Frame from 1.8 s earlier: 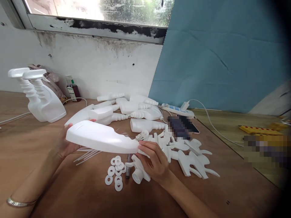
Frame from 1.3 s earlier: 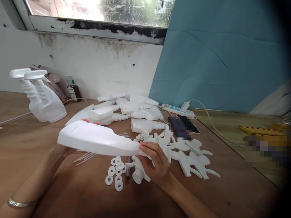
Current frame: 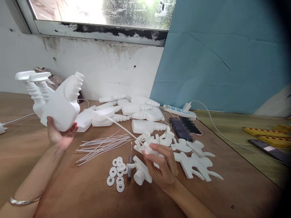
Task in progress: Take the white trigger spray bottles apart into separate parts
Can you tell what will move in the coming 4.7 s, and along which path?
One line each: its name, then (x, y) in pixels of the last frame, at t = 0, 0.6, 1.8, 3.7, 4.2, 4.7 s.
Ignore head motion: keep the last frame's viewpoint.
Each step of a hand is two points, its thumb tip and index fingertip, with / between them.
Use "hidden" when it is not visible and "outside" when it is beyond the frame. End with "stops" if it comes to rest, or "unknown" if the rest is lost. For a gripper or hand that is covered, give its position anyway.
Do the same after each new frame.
white plastic bottle: (64, 106) (105, 124) stops
white trigger spray head: (154, 152) (141, 166) (145, 161) (164, 148) (151, 167) (134, 191)
white trigger spray head: (140, 171) (140, 171) (140, 171) (153, 162) hidden hidden
thin white dip tube: (122, 127) (91, 153) (100, 139) (123, 105) (102, 128) (75, 159)
left hand: (53, 115)/(65, 113) (96, 127)/(94, 119) (96, 130)/(89, 123) (142, 171)/(143, 158) unknown
right hand: (145, 152)/(147, 156) (134, 168)/(135, 174) (139, 161)/(141, 165) (156, 146)/(166, 147) unknown

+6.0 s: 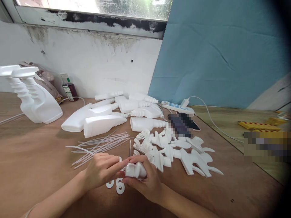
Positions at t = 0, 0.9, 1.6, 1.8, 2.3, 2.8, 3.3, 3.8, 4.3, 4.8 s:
white trigger spray head: (136, 170) (138, 176) (137, 186) (135, 187) (131, 181) (125, 179) (122, 178) (111, 142) (111, 142) (113, 145)
thin white dip tube: (90, 153) (97, 154) (92, 149) (88, 157) hidden hidden hidden hidden hidden hidden
clear-handled screwdriver: (130, 151) (130, 151) (130, 151) (130, 151) (130, 151) (130, 151) (130, 151) (129, 160) (129, 157) (124, 176)
left hand: (125, 173)/(129, 161) (125, 178)/(131, 175) (111, 145)/(120, 137) (112, 143)/(119, 135) (110, 151)/(112, 153) (119, 174)/(125, 168) (124, 192)/(129, 183) (110, 148)/(109, 149) (106, 148)/(108, 149) (111, 148)/(107, 147)
right hand: (125, 181)/(132, 165) (128, 183)/(133, 172) (129, 192)/(130, 183) (126, 195)/(128, 187) (131, 189)/(126, 180) (130, 187)/(128, 180) (128, 185)/(128, 181) (134, 178)/(127, 184) (124, 176)/(120, 175) (133, 201)/(131, 207)

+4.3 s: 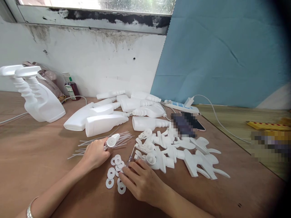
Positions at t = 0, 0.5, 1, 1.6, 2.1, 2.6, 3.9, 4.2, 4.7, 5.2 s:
white trigger spray head: (112, 141) (114, 144) (118, 152) (118, 150) (118, 149) (118, 151) (119, 152) (118, 152) (119, 149) (112, 140)
clear-handled screwdriver: (131, 157) (125, 177) (128, 174) (130, 172) (129, 165) (140, 153) (141, 154) (137, 160) (137, 160) (125, 162)
white ring washer: hidden (114, 145) (120, 153) (119, 150) (118, 149) (118, 152) (120, 156) (119, 157) (125, 173) (125, 173)
left hand: (108, 147)/(109, 148) (112, 147)/(109, 147) (119, 155)/(111, 152) (120, 154)/(112, 153) (121, 152)/(113, 153) (121, 154)/(112, 153) (116, 156)/(110, 153) (114, 156)/(110, 152) (109, 149)/(112, 144) (118, 144)/(113, 149)
right hand: (126, 177)/(122, 176) (135, 203)/(133, 209) (135, 190)/(130, 189) (133, 184)/(130, 182) (133, 175)/(129, 176) (147, 157)/(146, 156) (147, 156)/(147, 156) (144, 167)/(141, 169) (145, 164)/(144, 165) (133, 175)/(126, 175)

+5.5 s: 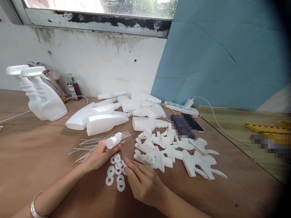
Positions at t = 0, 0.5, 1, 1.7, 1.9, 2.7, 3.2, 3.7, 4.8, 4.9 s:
white trigger spray head: (114, 140) (115, 143) (114, 142) (133, 136) (133, 137) (133, 142) stops
white plastic bottle: (51, 104) (51, 104) (51, 104) (51, 104) (51, 104) (51, 104) (51, 104) (51, 104) (55, 101) (58, 101)
white spray head with dip tube: (34, 73) (34, 73) (34, 73) (34, 73) (34, 73) (34, 73) (34, 73) (34, 73) (40, 73) (50, 71)
left hand: (120, 145)/(119, 148) (122, 148)/(119, 155) (121, 146)/(116, 148) (138, 139)/(129, 138) (137, 139)/(130, 136) (133, 140)/(129, 135) (53, 122)/(50, 120) (49, 115)/(44, 114) (65, 113)/(60, 114) (65, 113)/(59, 115)
right hand: (130, 174)/(125, 170) (133, 173)/(127, 172) (127, 175)/(122, 173) (128, 179)/(127, 181) (128, 179)/(127, 182) (128, 180)/(127, 183) (127, 180)/(123, 181) stops

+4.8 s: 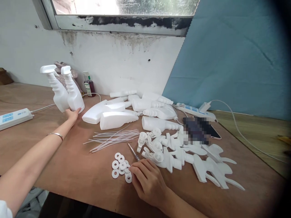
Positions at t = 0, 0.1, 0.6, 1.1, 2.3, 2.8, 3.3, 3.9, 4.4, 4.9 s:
white plastic bottle: (75, 97) (77, 97) (110, 117) (117, 129) (108, 131) (105, 133) (109, 134) (110, 134) (102, 122) (97, 91)
white spray head with dip tube: (66, 72) (74, 71) (145, 148) (170, 172) hidden hidden (156, 177) (154, 179) hidden hidden
left hand: (82, 108)/(78, 109) (82, 108)/(77, 110) (93, 110)/(92, 102) (96, 120)/(96, 117) unknown
right hand: (135, 172)/(130, 173) (136, 174)/(130, 174) (136, 172)/(137, 160) (141, 191)/(149, 152) (141, 174)/(144, 161) (141, 176)/(143, 161) (140, 173)/(141, 162) (140, 176)/(142, 168) (135, 190)/(134, 195) (131, 210)/(136, 211)

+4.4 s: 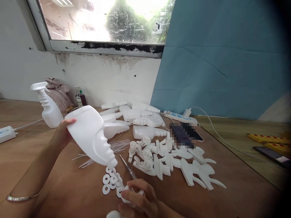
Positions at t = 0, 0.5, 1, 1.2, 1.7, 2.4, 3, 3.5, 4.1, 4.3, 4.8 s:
white plastic bottle: (91, 134) (87, 105) (109, 109) (110, 109) stops
white spray head with dip tube: (130, 197) (130, 209) (131, 205) (131, 205) (131, 202) (129, 198) (132, 194) (135, 179) (132, 183) (133, 184) (135, 189)
left hand: (79, 120)/(84, 114) (75, 110)/(76, 109) (99, 107)/(98, 106) (102, 107)/(100, 107) unknown
right hand: (124, 201)/(122, 207) outside (127, 215)/(123, 216) (128, 213)/(122, 216) (124, 210)/(124, 211) (120, 205)/(123, 189) (120, 203)/(124, 187) (126, 190)/(128, 179) (120, 194)/(129, 180) (121, 195)/(129, 179) (119, 201)/(126, 182)

